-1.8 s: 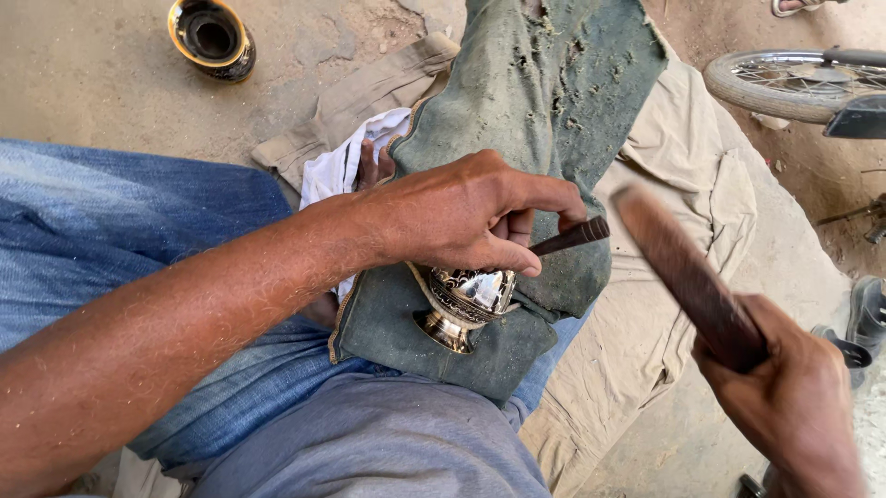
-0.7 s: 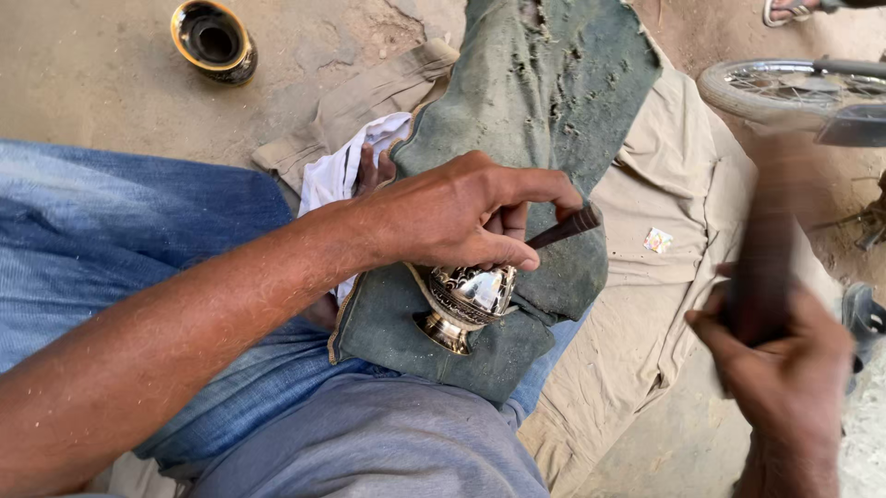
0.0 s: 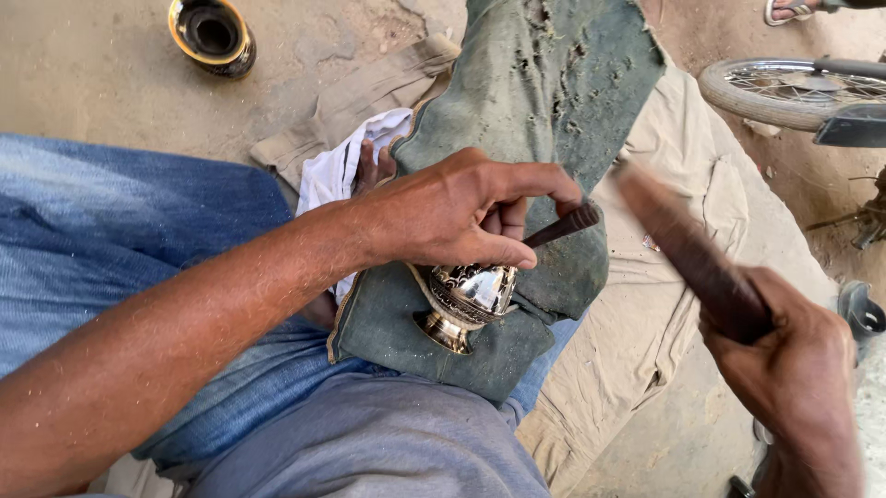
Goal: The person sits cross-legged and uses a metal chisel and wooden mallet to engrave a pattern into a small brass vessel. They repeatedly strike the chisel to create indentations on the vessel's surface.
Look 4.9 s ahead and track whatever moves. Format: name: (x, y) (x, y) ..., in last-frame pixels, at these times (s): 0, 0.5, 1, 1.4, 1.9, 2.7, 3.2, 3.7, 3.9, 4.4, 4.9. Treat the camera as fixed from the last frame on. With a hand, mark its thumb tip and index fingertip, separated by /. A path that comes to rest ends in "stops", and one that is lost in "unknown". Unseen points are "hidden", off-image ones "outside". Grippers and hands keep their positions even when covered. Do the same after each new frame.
dark metal chisel: (558, 228) (561, 229) (455, 231) (488, 238) (543, 296) (532, 317) (534, 305) (537, 295) (537, 292) (542, 284) (551, 284)
wooden mallet stick: (696, 259) (750, 245) (601, 284) (556, 271) (584, 361) (553, 374) (582, 371) (580, 348) (570, 347) (613, 359) (694, 366)
left hand: (531, 265)/(580, 201) (531, 265)/(581, 202) (446, 261)/(465, 213) (471, 284)/(487, 236) (506, 320)/(576, 290) (487, 331)/(544, 312) (487, 323)/(548, 303) (493, 318)/(551, 290) (494, 308)/(552, 283) (496, 303)/(553, 272) (518, 303)/(573, 273)
right hand: (695, 315)/(720, 285) (704, 307)/(729, 284) (534, 354)/(552, 317) (504, 340)/(512, 296) (513, 397)/(544, 373) (514, 398)/(531, 394) (532, 384)/(550, 379) (543, 380)/(559, 373) (538, 379)/(557, 373) (559, 376)/(578, 370) (589, 367)/(604, 364)

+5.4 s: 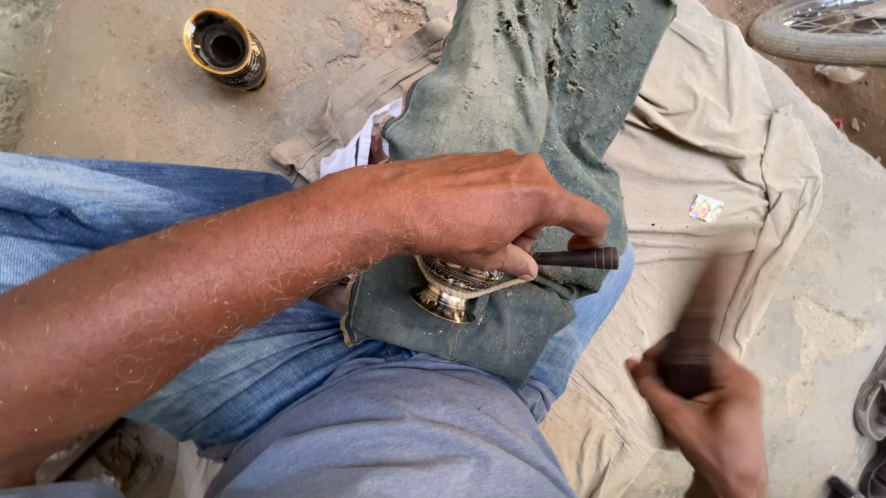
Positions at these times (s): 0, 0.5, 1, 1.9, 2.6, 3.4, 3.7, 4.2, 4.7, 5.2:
dark metal chisel: (569, 259) (564, 253) (552, 272) (551, 204) (537, 281) (457, 114) (478, 158) (518, 176) (522, 181) (515, 174)
wooden mallet stick: (699, 332) (749, 352) (641, 333) (691, 362) (578, 334) (567, 261) (632, 251) (713, 126) (671, 187) (800, 165)
small engraved brass vessel: (457, 278) (457, 278) (457, 278) (457, 278) (457, 278) (469, 253) (470, 260) stops
left hand: (528, 281)/(587, 245) (528, 285)/(576, 241) (512, 293)/(570, 260) (524, 256)/(582, 200) (503, 303)/(547, 277) (482, 140)/(472, 105) (485, 198)/(489, 157) (512, 222)/(518, 166) (511, 230)/(520, 170) (505, 221)/(512, 165)
right hand: (622, 364)/(642, 356) (659, 368)/(705, 346) (623, 360)/(649, 344) (582, 360)/(621, 346) (532, 371)/(551, 354) (492, 325)/(504, 276) (559, 314)/(577, 272) (737, 223)/(749, 160) (732, 257)/(713, 217) (729, 188)/(760, 126)

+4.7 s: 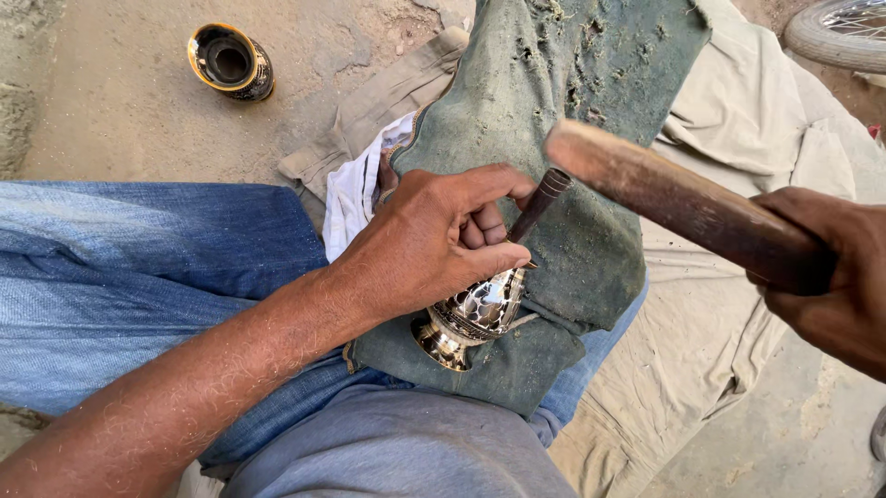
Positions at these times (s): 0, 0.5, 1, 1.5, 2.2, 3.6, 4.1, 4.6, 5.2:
dark metal chisel: (534, 208) (527, 200) (521, 194) (514, 192) (508, 189) (492, 191) (500, 194) (472, 171) (479, 139)
wooden mallet stick: (692, 208) (834, 190) (767, 98) (824, 148) (813, 118) (831, 61) (714, 121) (703, 137) (586, 275)
small engraved brass vessel: (475, 304) (475, 304) (475, 304) (475, 304) (475, 304) (475, 304) (475, 304) (475, 304) (480, 283)
left hand: (521, 259)/(533, 196) (515, 248)/(525, 189) (514, 241)/(520, 189) (509, 241)/(510, 189) (504, 236)/(507, 185) (500, 236)/(489, 192) (504, 242)/(494, 200) (499, 216)/(482, 186) (505, 161)/(492, 132)
right hand: (753, 284)/(736, 242) (754, 211)/(792, 146) (740, 215)/(750, 157) (762, 177)/(780, 100) (734, 171)/(754, 109) (776, 165)/(794, 138) (746, 151)/(764, 123) (738, 246)/(756, 184) (518, 342)/(534, 291)

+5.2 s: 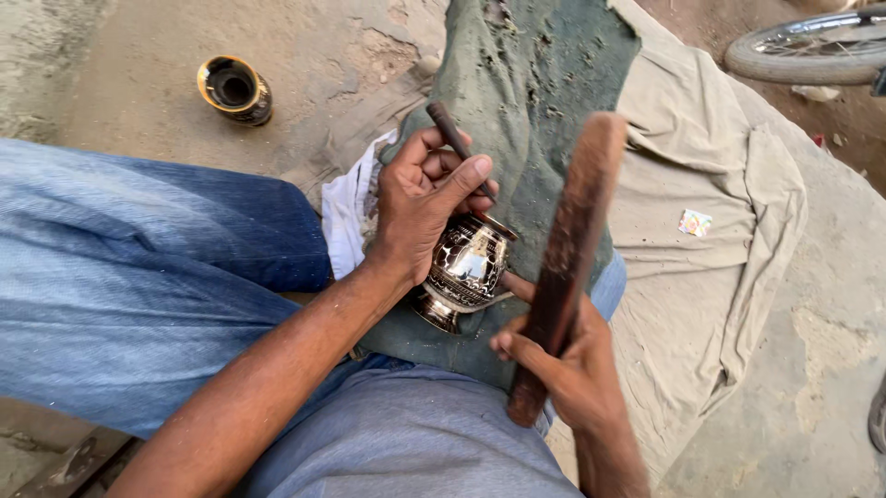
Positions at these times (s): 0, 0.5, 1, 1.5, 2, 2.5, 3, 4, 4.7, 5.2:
dark metal chisel: (458, 145) (492, 191) (507, 206) (498, 202) (497, 197) (491, 197) (482, 193) (476, 191) (473, 192) (469, 192)
wooden mallet stick: (566, 267) (753, 248) (654, 211) (699, 132) (717, 111) (766, 154) (634, 172) (762, 150) (767, 182) (624, 160)
left hand: (482, 161)/(469, 139) (500, 236)/(491, 191) (498, 243)/(507, 189) (495, 245)/(498, 191) (494, 240)/(494, 181) (490, 237)/(487, 182) (485, 233)/(479, 177) (483, 230)/(475, 174) (479, 231)/(470, 171) (479, 231)/(465, 170)
right hand: (509, 336)/(520, 287) (648, 296)/(693, 241) (695, 255)/(693, 204) (690, 236)/(693, 189) (697, 210)/(706, 167) (703, 197)/(716, 138) (714, 206)/(688, 139) (707, 183)/(701, 131) (706, 155)/(715, 142) (714, 184)/(710, 154)

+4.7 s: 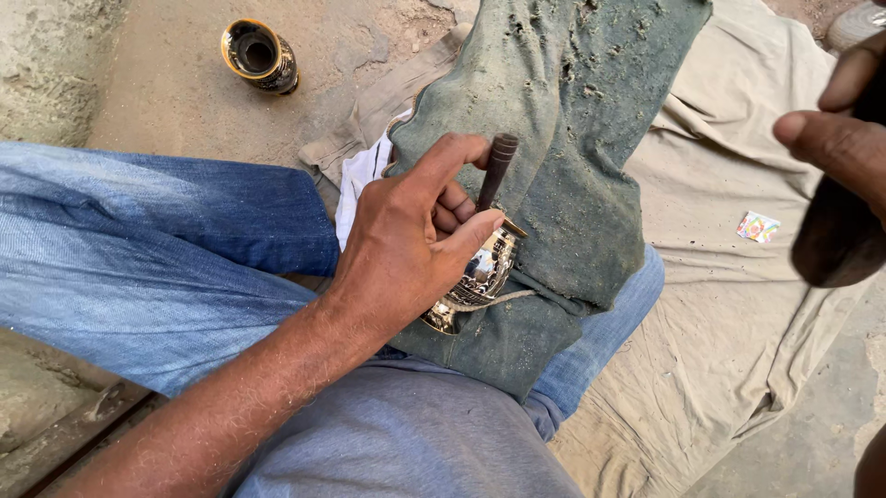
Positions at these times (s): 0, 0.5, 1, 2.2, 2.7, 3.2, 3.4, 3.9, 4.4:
dark metal chisel: (493, 177) (488, 177) (482, 171) (502, 172) (583, 274) (601, 311) (598, 329) (610, 303) (590, 323)
wooden mallet stick: (856, 187) (677, 150) (680, 136) (747, 149) (782, 399) outside outside (768, 479) outside
left hand: (496, 221)/(491, 154) (496, 221)/(485, 153) (495, 211)/(479, 140) (520, 220)/(508, 179) (541, 301)/(602, 257) (550, 334)/(627, 307) (544, 343)/(613, 325) (547, 317)/(622, 302) (538, 339)/(614, 316)
right hand: (780, 149)/(794, 134) (786, 185)/(786, 148) (801, 214)/(807, 167) (799, 243)/(839, 180) (606, 423)/(667, 362) (701, 488)/outside outside (631, 450)/(661, 448) (637, 485)/(677, 485)

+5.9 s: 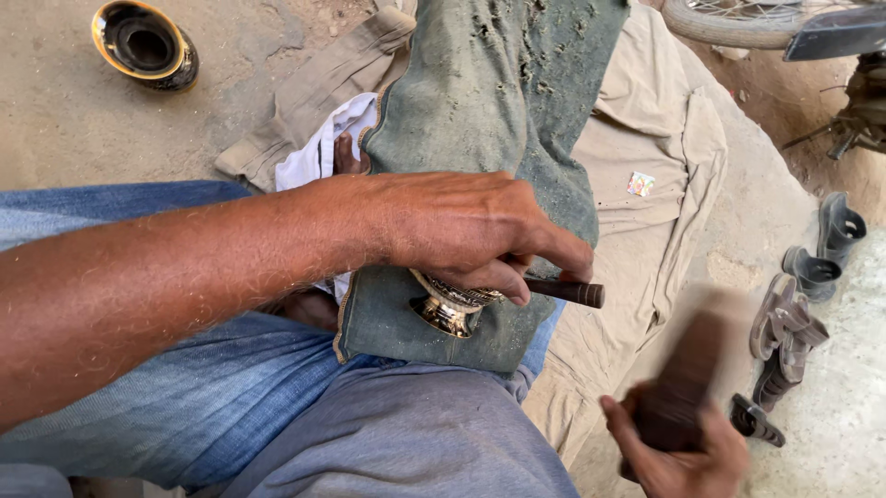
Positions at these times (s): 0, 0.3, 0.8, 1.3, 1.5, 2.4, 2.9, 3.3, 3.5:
dark metal chisel: (559, 289) (560, 285) (555, 280) (555, 277) (556, 277) (554, 256) (542, 276) (541, 294) (554, 244)
wooden mallet stick: (688, 380) (743, 396) (702, 371) (714, 356) (660, 350) (731, 333) (751, 393) (726, 412) (673, 368)
left hand: (519, 314)/(590, 280) (522, 308)/(584, 275) (517, 306)/(583, 271) (517, 306)/(586, 267) (520, 306)/(593, 265) (526, 290)/(572, 241) (515, 306)/(563, 263) (505, 316)/(555, 290) (529, 270)/(582, 231)
right hand: (613, 406)/(651, 393) (638, 394)/(661, 392) (630, 396)/(659, 387) (642, 396)/(675, 380) (643, 402)/(676, 388) (642, 387)/(668, 368) (661, 379)/(679, 384) (627, 369)/(656, 372) (583, 367)/(606, 356)

